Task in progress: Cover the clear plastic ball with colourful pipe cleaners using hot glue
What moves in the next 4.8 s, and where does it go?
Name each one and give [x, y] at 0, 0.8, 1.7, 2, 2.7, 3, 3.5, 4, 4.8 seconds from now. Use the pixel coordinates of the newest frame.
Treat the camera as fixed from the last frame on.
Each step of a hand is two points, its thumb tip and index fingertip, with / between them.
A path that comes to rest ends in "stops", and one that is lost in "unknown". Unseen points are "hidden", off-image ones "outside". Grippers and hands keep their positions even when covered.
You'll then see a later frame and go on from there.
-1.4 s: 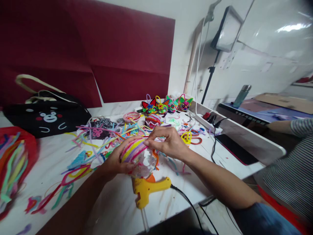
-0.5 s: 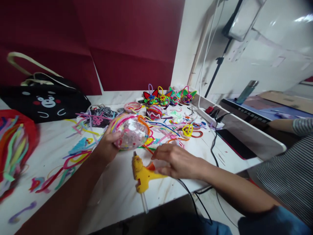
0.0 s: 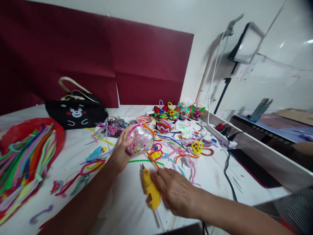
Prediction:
clear plastic ball partly covered in pipe cleaners: [139, 139] [141, 141] [143, 143] [143, 144] stops
yellow hot glue gun: [151, 188] [165, 161] [165, 163] [166, 162] [166, 163] [167, 163] [166, 163] [166, 165] [170, 159]
left hand: [133, 137]/[131, 126] [142, 145]/[137, 128] [143, 149]/[139, 130] [143, 149]/[138, 130] [144, 149]/[139, 130] [144, 150]/[139, 130] [144, 149]/[139, 130] [144, 150]/[139, 131] [145, 151]/[141, 132]
right hand: [164, 197]/[151, 178] [168, 172]/[164, 162] [169, 174]/[167, 168] [171, 170]/[169, 168] [171, 171]/[170, 169] [172, 172]/[170, 170] [171, 173]/[170, 171] [170, 175]/[173, 176] [175, 168]/[174, 167]

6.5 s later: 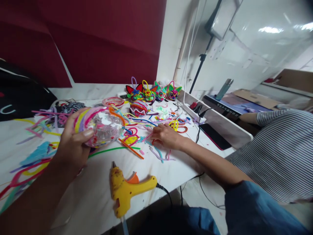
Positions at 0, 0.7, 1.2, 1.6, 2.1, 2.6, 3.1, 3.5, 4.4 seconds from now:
clear plastic ball partly covered in pipe cleaners: hidden [109, 131] [111, 134] [110, 137] [111, 136] [111, 137] [113, 138] [114, 139] [113, 141]
orange pipe cleaner: hidden hidden [122, 128] [111, 130] [111, 134] [113, 134] [112, 135] [113, 135] [114, 139]
right hand: [154, 141]/[152, 140] [155, 130]/[154, 133] [128, 128]/[125, 128] [119, 131]/[117, 134] [117, 132]/[116, 136] [116, 130]/[121, 133] [118, 132]/[119, 136] [119, 131]/[119, 136] [126, 133]/[127, 133]

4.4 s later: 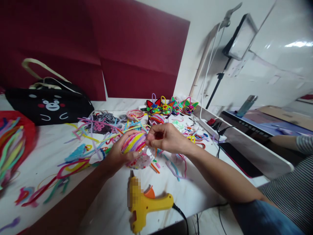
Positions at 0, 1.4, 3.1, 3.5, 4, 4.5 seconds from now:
clear plastic ball partly covered in pipe cleaners: [137, 149] [139, 153] [140, 164] [137, 164] [139, 157] [133, 142]
orange pipe cleaner: [139, 148] [140, 148] [140, 153] [140, 153] [141, 148] [137, 130]
right hand: [150, 144]/[151, 144] [147, 145]/[155, 144] [161, 149]/[159, 143] [164, 147]/[163, 143] [159, 141]/[157, 138] [158, 208]/[149, 191]

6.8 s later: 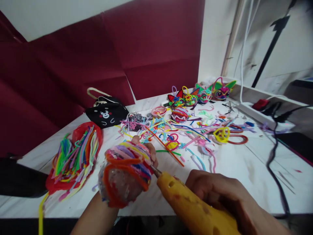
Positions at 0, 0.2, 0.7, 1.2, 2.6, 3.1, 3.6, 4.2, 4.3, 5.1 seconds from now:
clear plastic ball partly covered in pipe cleaners: [125, 174] [126, 173] [143, 158] [154, 150] [159, 150] [159, 151] stops
yellow hot glue gun: [193, 208] [194, 209] [209, 196] [186, 195] [184, 190] stops
orange pipe cleaner: [128, 161] [128, 162] [149, 149] [162, 141] [162, 151] stops
right hand: outside/[202, 217] outside/[206, 217] [220, 212]/[208, 195] [205, 208]/[189, 193] [170, 145]/[170, 148] [169, 147]/[171, 148] [169, 147]/[168, 148] [171, 144]/[170, 148] [172, 144]/[171, 148] [166, 145]/[169, 147]

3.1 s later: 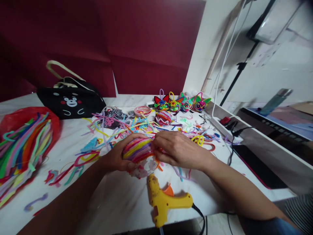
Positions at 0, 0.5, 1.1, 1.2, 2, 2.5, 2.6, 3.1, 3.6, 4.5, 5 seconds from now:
orange pipe cleaner: [144, 157] [144, 157] [145, 157] [145, 157] [145, 156] [147, 158] [147, 159] [145, 156] [147, 154] [149, 151] [148, 154]
left hand: [139, 167]/[145, 139] [137, 167]/[145, 139] [139, 167]/[147, 141] [140, 167]/[147, 141] [139, 165]/[145, 141] [140, 170]/[148, 143] [140, 171]/[148, 144] [137, 168]/[146, 142] [136, 161]/[144, 140] [135, 158]/[142, 138] [136, 158]/[144, 141]
right hand: [153, 151]/[154, 152] [154, 151]/[152, 153] [156, 148]/[154, 152] [157, 148]/[155, 152] [151, 149]/[152, 152] [153, 148]/[153, 152] [153, 148]/[153, 153] [150, 146]/[152, 149] [147, 147]/[151, 147] [146, 149]/[152, 146] [150, 150]/[152, 148]

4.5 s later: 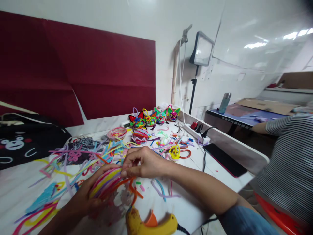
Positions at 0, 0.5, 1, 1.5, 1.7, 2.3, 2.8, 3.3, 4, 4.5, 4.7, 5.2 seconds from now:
clear plastic ball partly covered in pipe cleaners: [111, 192] [111, 194] [111, 198] [112, 200] [111, 202] [110, 202] [109, 200] [109, 190] [109, 180] [106, 177] stops
yellow hot glue gun: [144, 227] [144, 227] [144, 227] [144, 227] [144, 227] [144, 227] [144, 227] [144, 227] [140, 233] [151, 212] [142, 207] [141, 200]
orange pipe cleaner: [120, 183] [120, 187] [121, 187] [120, 190] [119, 191] [118, 192] [117, 190] [114, 180] [122, 169] [119, 166] [121, 167] [122, 168]
left hand: [106, 197]/[116, 168] [104, 198]/[118, 170] [104, 201]/[118, 171] [103, 205]/[120, 172] [104, 206]/[121, 173] [104, 208]/[120, 174] [101, 206]/[120, 171] [100, 195]/[113, 165] [107, 187]/[110, 160] [109, 182]/[104, 158] [111, 186]/[106, 159] [113, 187]/[108, 159]
right hand: [117, 182]/[124, 175] [122, 181]/[124, 178] [121, 184]/[124, 178] [121, 182]/[124, 179] [121, 183]/[125, 181] [119, 182]/[125, 181] [117, 182]/[124, 179] [135, 176]/[136, 178] outside/[139, 221] [164, 230]/[143, 208] [152, 226]/[135, 207] [145, 223]/[135, 209]

